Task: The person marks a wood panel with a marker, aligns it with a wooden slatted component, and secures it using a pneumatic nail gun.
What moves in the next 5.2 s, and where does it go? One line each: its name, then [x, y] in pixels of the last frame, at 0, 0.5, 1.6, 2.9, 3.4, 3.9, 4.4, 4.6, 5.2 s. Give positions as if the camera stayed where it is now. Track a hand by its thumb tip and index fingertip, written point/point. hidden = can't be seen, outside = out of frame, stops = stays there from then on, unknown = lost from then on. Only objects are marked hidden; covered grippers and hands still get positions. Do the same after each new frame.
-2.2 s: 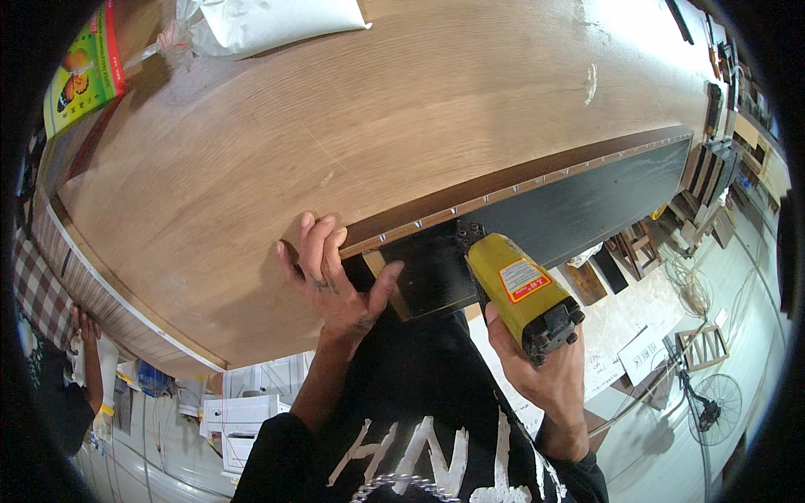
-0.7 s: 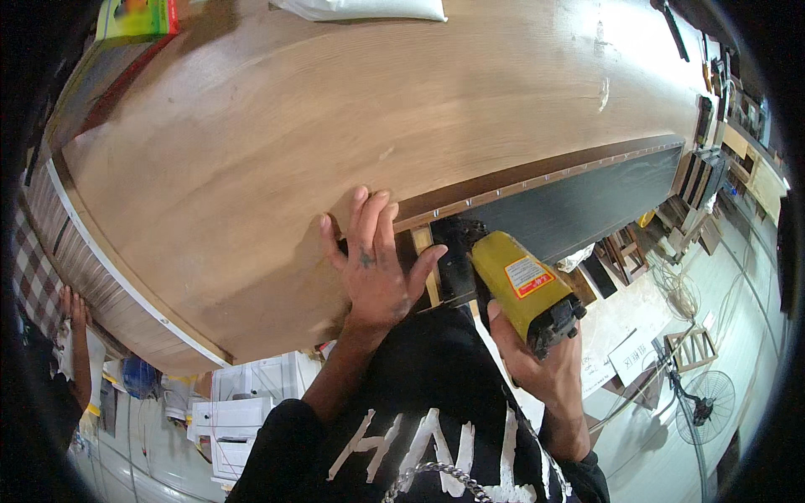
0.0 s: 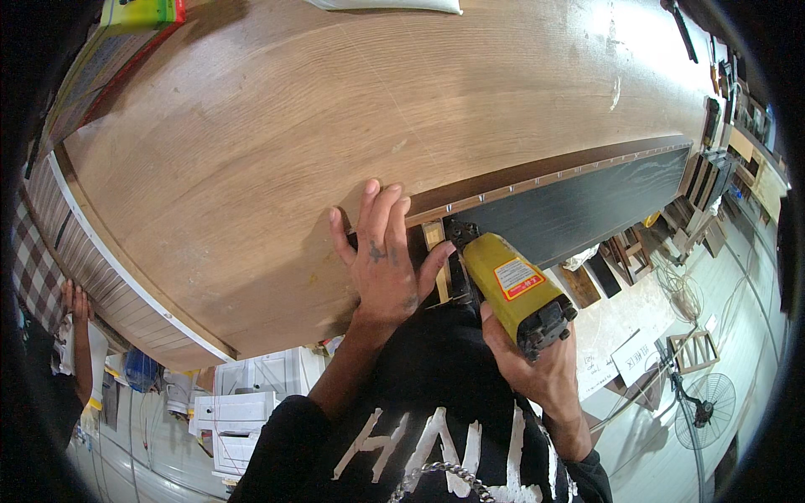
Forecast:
yellow pneumatic nail gun: [513, 289] [505, 277] [612, 302] [699, 236] [698, 237] [699, 233] [698, 233] stops
left hand: [449, 243]/[403, 199] [454, 246]/[410, 202] [493, 162]/[444, 143] [622, 139]/[604, 126] [633, 167]/[632, 152] unknown
right hand: [478, 335]/[492, 301] [490, 322]/[530, 269] [604, 310]/[607, 300] [695, 251]/[692, 234] [694, 254]/[690, 236] [695, 249]/[692, 231] [693, 250]/[690, 231] [691, 252]/[688, 232] [688, 253]/[684, 235]

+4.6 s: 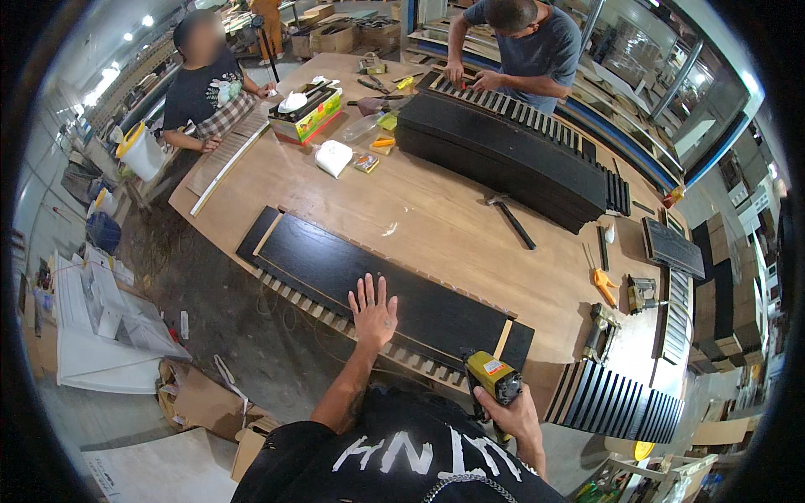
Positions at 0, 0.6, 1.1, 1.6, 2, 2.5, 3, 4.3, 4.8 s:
yellow pneumatic nail gun: [492, 376] [482, 372] [485, 381] [472, 394] [460, 397] [501, 394] [557, 390] [541, 357] [532, 362]
left hand: [394, 299]/[380, 279] [395, 301]/[382, 279] [361, 279]/[347, 259] [305, 235]/[290, 223] [333, 258]/[314, 245] [430, 335]/[414, 310] [484, 390]/[479, 363] [496, 384]/[485, 379] [486, 374]/[468, 370]
right hand: [478, 393]/[484, 383] [469, 390]/[475, 383] [468, 395]/[479, 390] [453, 407]/[466, 405] [438, 407]/[450, 408] [484, 409]/[494, 406] [539, 405]/[541, 397] [533, 373]/[537, 363] [526, 375]/[529, 366]

